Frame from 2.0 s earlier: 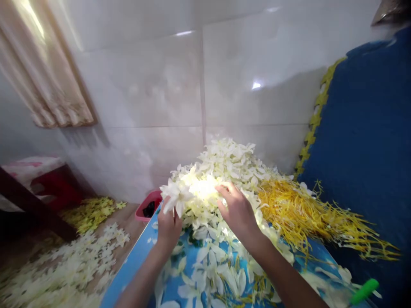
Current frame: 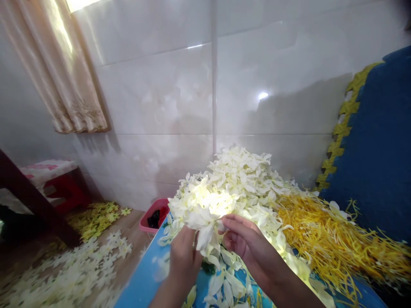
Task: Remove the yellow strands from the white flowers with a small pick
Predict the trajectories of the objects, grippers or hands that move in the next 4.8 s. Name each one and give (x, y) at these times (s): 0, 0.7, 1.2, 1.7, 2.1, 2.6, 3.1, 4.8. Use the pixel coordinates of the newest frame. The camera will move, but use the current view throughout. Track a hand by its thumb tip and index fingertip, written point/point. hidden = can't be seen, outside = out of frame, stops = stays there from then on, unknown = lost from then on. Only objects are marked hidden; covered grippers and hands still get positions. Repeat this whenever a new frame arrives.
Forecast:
layered white flower on a stem: (204, 226) (205, 229) (205, 229) (206, 230) (206, 228) (206, 228) (213, 229) (239, 284)
left hand: (194, 240)/(203, 234) (198, 240)/(206, 239) (200, 239)/(206, 238) (200, 240)/(208, 234) (200, 238)/(207, 236) (200, 235)/(207, 230) (206, 242)/(210, 238) (227, 287)/(231, 280)
right hand: (223, 218)/(222, 223) (218, 226)/(213, 222) (217, 227)/(212, 221) (216, 228)/(210, 227) (218, 227)/(212, 227) (221, 227)/(216, 228) (221, 218)/(218, 222) outside

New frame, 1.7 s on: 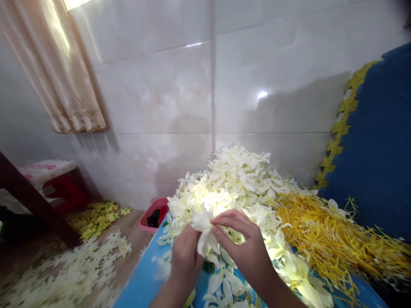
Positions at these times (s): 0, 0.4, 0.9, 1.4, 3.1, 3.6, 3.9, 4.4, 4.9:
layered white flower on a stem: (205, 228) (205, 227) (205, 227) (212, 227) (238, 281) (238, 283) (230, 281) (257, 307) outside
left hand: (200, 238)/(208, 233) (199, 237)/(206, 234) (200, 234)/(207, 229) (206, 241)/(209, 237) (226, 285)/(231, 278) (227, 286)/(226, 285) (221, 278)/(221, 274) (250, 305)/(253, 296) (250, 302)/(256, 296)
right hand: (215, 226)/(210, 226) (217, 226)/(212, 225) (221, 226)/(215, 227) (220, 217)/(218, 220) outside outside unknown

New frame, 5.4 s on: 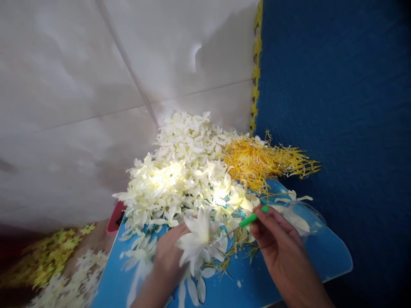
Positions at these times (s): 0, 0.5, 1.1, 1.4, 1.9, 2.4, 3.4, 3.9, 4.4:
layered white flower on a stem: (200, 241) (201, 242) (204, 244) (204, 244) (203, 244) (204, 242) (206, 238) (172, 229) (175, 208)
green-handled pick: (246, 222) (244, 220) (248, 216) (246, 217) (242, 221) (242, 221) (284, 220) (315, 219) hidden
left hand: (195, 242)/(198, 240) (198, 243)/(202, 239) (199, 243)/(207, 236) (197, 243)/(204, 238) (203, 245)/(208, 232) (203, 246)/(208, 235) (196, 252)/(200, 231) (165, 235)/(171, 236) (166, 226)/(172, 228)
right hand: (256, 211)/(262, 211) (255, 209)/(261, 210) (259, 205)/(264, 206) (257, 206)/(262, 207) (253, 211)/(253, 206) (255, 213)/(253, 205) unknown

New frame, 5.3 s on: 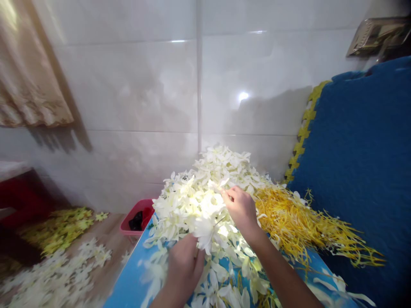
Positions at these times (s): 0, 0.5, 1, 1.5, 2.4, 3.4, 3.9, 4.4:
layered white flower on a stem: (207, 233) (207, 232) (205, 235) (209, 243) (212, 252) (203, 232) (200, 225) (202, 225)
white petal piece: (218, 188) (223, 204) (222, 225) (230, 237) (237, 234) (250, 262) (244, 266) (239, 271)
left hand: (198, 245)/(201, 252) (199, 245)/(202, 249) (198, 248)/(203, 250) (199, 257)/(208, 246) (203, 268)/(210, 257) (206, 241)/(218, 242) (206, 236)/(213, 236) (207, 237)/(213, 235)
right hand: (224, 191)/(224, 203) (230, 201)/(228, 199) (235, 234)/(229, 232) (238, 245)/(232, 243) (245, 237)/(251, 244) (265, 260)/(272, 272) unknown

